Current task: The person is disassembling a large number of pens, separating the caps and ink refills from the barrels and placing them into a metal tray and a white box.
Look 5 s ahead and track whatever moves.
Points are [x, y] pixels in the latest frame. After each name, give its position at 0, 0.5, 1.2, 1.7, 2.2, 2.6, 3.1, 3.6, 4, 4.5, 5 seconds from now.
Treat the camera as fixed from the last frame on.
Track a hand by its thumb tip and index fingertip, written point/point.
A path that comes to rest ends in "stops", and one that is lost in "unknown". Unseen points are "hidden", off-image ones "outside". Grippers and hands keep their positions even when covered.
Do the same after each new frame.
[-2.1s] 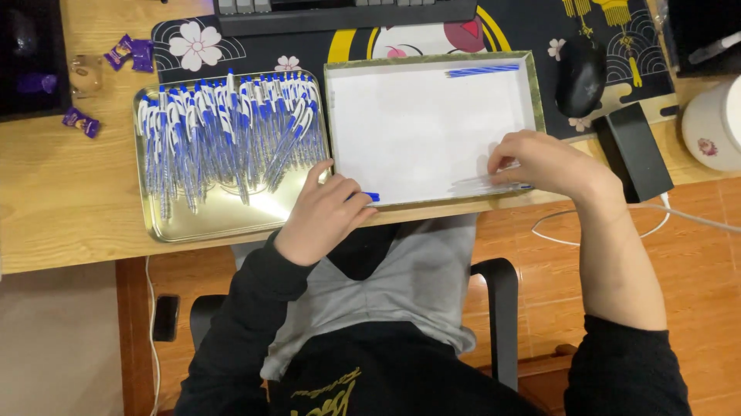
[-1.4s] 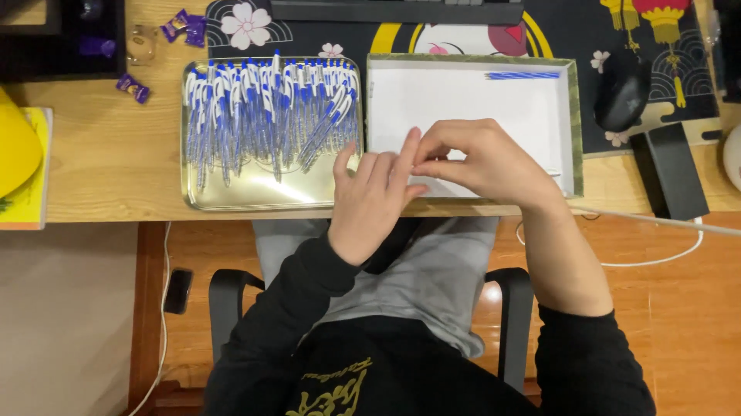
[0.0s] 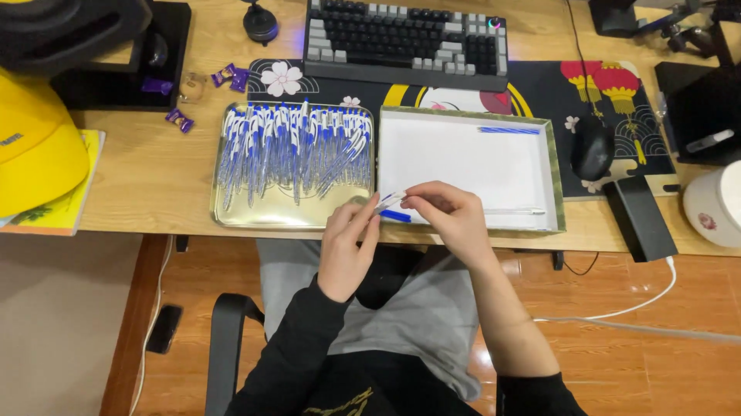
clear pen barrel with white clip: [380, 207] [378, 217] [376, 212] [376, 209] [369, 206] [372, 211] [386, 207] [414, 198] [376, 201] [370, 211] [369, 224]
blue ink refill: hidden hidden hidden hidden hidden [521, 127] [497, 147] [491, 151] hidden hidden hidden
left hand: [375, 220]/[378, 194] [380, 226]/[383, 202] [378, 221]/[372, 199] [378, 219]/[372, 197] [369, 216]/[372, 198] [371, 219]/[375, 204] [384, 213]/[388, 199] [411, 206]/[415, 192] [375, 208]/[377, 195] [370, 221]/[370, 208] [372, 232]/[372, 218]
right hand: [406, 200]/[403, 191] [414, 200]/[414, 193] [487, 145]/[489, 141] [516, 123]/[512, 127] [510, 132]/[513, 135] [525, 129]/[527, 110] [490, 150]/[481, 162] [483, 159]/[481, 146] [403, 193]/[400, 184] [383, 213]/[380, 204] [411, 187]/[408, 181]

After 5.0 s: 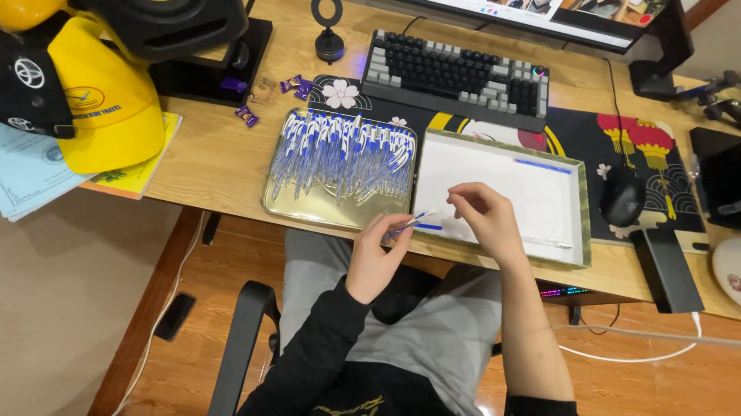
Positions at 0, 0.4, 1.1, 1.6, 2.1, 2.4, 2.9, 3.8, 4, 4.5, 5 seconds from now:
clear pen barrel with white clip: [409, 223] [412, 223] [421, 225] [433, 227] [430, 227] [424, 226] [425, 224] [421, 229] [431, 227] [466, 222] [477, 222]
blue pen clicker cap: hidden [482, 202] [470, 209] [473, 208] [466, 214] [463, 210] [456, 216] [445, 225] [455, 223] [478, 221] [504, 219]
left hand: [411, 230]/[412, 218] [411, 227]/[415, 215] [415, 229]/[422, 218] [425, 235]/[431, 222] [426, 233]/[432, 220] [420, 232]/[425, 221] [419, 231]/[424, 219] [405, 235]/[411, 230] [418, 232]/[421, 226] [456, 224]/[453, 195] [464, 226]/[474, 211]
right hand: [450, 197]/[448, 192] [481, 201]/[475, 198] [462, 211]/[459, 202] [462, 206]/[466, 202] [450, 214]/[454, 211] [472, 207]/[465, 200] [452, 211]/[450, 216] [541, 235]/[556, 176] [523, 244]/[547, 180] [482, 242]/[515, 173] [533, 233]/[556, 171]

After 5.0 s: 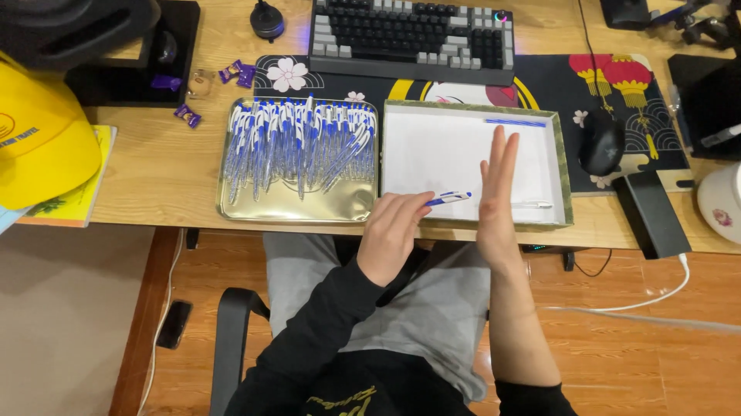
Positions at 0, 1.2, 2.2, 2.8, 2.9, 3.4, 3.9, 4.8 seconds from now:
clear pen barrel with white clip: [440, 201] [356, 141] hidden hidden hidden hidden hidden hidden
blue and white ballpoint pen: hidden hidden [340, 142] [381, 173] [390, 178] [394, 167] [390, 182] [383, 169]
blue and white ballpoint pen: hidden hidden hidden [382, 183] [392, 188] [404, 174] [420, 183] [467, 188]
left hand: [427, 207]/[435, 190] [355, 173]/[352, 167] [342, 157]/[332, 139] [379, 192]/[375, 166] [387, 196]/[385, 172] [395, 176]/[395, 157] [385, 188]/[391, 179] [380, 170]/[374, 159]
right hand: [494, 210]/[516, 134] [507, 200]/[504, 196] [400, 189]/[392, 191] [394, 191]/[380, 179] [393, 190]/[383, 188] [405, 160]/[398, 182] [436, 158]/[441, 135] [487, 163]/[459, 190]

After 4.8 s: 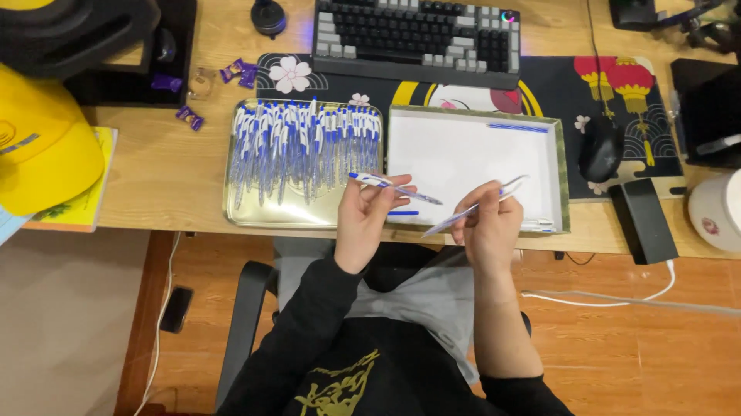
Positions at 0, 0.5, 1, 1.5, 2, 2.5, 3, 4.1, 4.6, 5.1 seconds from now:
blue and white ballpoint pen: [394, 188] [388, 205] [389, 201] [398, 199] [408, 211] [383, 229] [355, 214] [431, 171] [629, 93] [520, 221]
blue and white ballpoint pen: [475, 207] [459, 252] [453, 244] [461, 249] [455, 233] [436, 186] [421, 211] [471, 197] [696, 136] [513, 197]
blue pen clicker cap: [353, 176] [365, 199] [370, 199] [400, 186] [422, 193] [419, 159] [400, 212] [405, 216] stops
blue ink refill: hidden hidden hidden hidden hidden hidden hidden hidden [442, 168] [409, 156]
left hand: [391, 190]/[385, 177] [395, 211]/[390, 194] [395, 207]/[390, 190] [406, 208]/[393, 187] [417, 221]/[414, 201] [387, 221]/[391, 205] [355, 205]/[359, 187] [400, 175]/[412, 174] [408, 190]/[419, 191] [384, 182]/[394, 183]
right hand: [495, 185]/[466, 208] [412, 208]/[401, 208] [406, 200]/[396, 206] [436, 197]/[416, 176] [425, 187]/[410, 192] [413, 161]/[418, 158] [403, 201]/[398, 201] [426, 172]/[424, 163] [636, 98]/[620, 97] [519, 213]/[516, 203]

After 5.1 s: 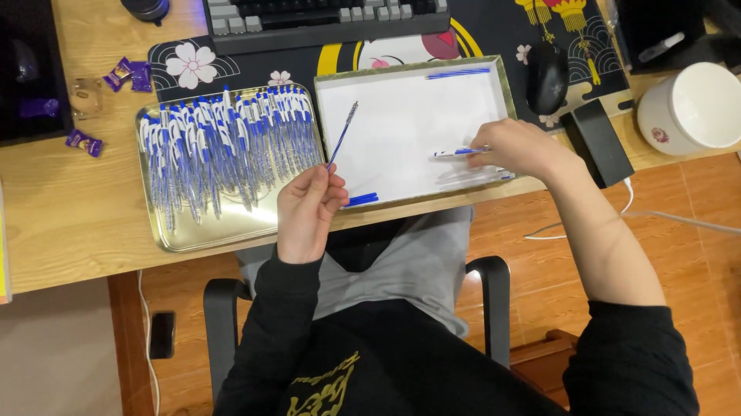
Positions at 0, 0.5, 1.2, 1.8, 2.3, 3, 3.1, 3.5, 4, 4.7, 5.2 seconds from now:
blue and white ballpoint pen: [463, 153] [472, 87] [327, 68] [315, 70] [441, 76] [513, 55] [504, 74] [475, 97] [414, 133] [404, 213] [407, 238]
blue ink refill: [343, 134] [361, 129] [294, 138] [293, 124] [450, 73] [445, 75] [445, 75] hidden hidden hidden hidden
blue and white ballpoint pen: hidden hidden hidden hidden hidden hidden hidden [270, 124] [274, 139] [338, 191] [312, 203]
blue pen clicker cap: hidden hidden hidden hidden hidden hidden hidden hidden hidden [342, 178] [284, 187]
left hand: [321, 170]/[333, 167] [333, 166]/[346, 164] [268, 181]/[280, 177] [282, 169]/[295, 168] [256, 156]/[259, 136] [289, 154]/[278, 140] [289, 156]/[276, 144] [279, 161]/[264, 139] [271, 188]/[269, 172] [344, 199]/[341, 183] [306, 200]/[305, 177]
right hand: [472, 168]/[468, 157] [447, 106]/[437, 104] [325, 83]/[333, 93] [309, 95]/[295, 91] [460, 80]/[456, 81] [500, 44]/[466, 70] [482, 60]/[452, 86] [450, 85]/[429, 95] [386, 121]/[367, 120] [374, 185]/[353, 162] [367, 214]/[348, 208]

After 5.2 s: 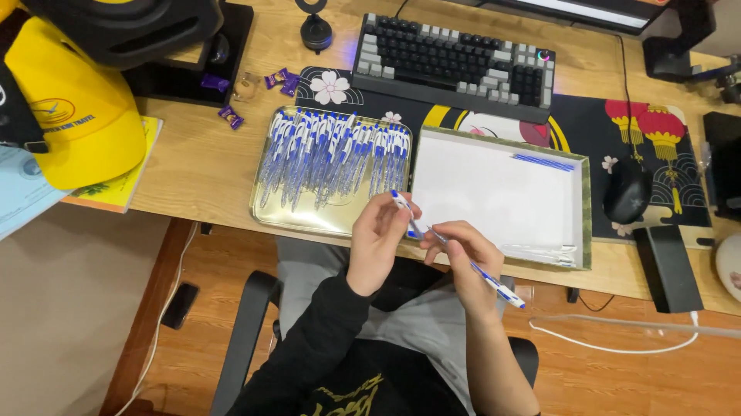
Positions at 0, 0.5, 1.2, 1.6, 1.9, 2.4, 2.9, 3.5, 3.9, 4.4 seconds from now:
blue and white ballpoint pen: [480, 273] [475, 266] [510, 254] [507, 251] [525, 223] [469, 220] [426, 224] [432, 223] [482, 217] [571, 192]
blue and white ballpoint pen: [408, 215] [412, 209] [426, 212] [439, 224] [411, 224] [393, 221] [386, 219] [391, 210] [463, 173] [555, 126]
blue pen clicker cap: [394, 193] [386, 205] [420, 195] [463, 211] [480, 194] [445, 204] [421, 218] [422, 226] [426, 225] hidden
left hand: [406, 210]/[409, 192] [413, 209]/[407, 199] [430, 211]/[421, 198] [449, 229]/[449, 217] [418, 217]/[415, 206] [398, 209]/[393, 201] [388, 208]/[386, 197] [369, 188]/[370, 175] [411, 181]/[413, 176] [454, 206]/[452, 196]
right hand: [451, 240]/[435, 230] [431, 223]/[431, 215] [502, 208]/[478, 200] [457, 211]/[457, 208] [484, 184]/[483, 183] [449, 204]/[443, 192] [426, 213]/[422, 208] [422, 210]/[427, 212] [459, 181]/[452, 171] [530, 129]/[527, 125]

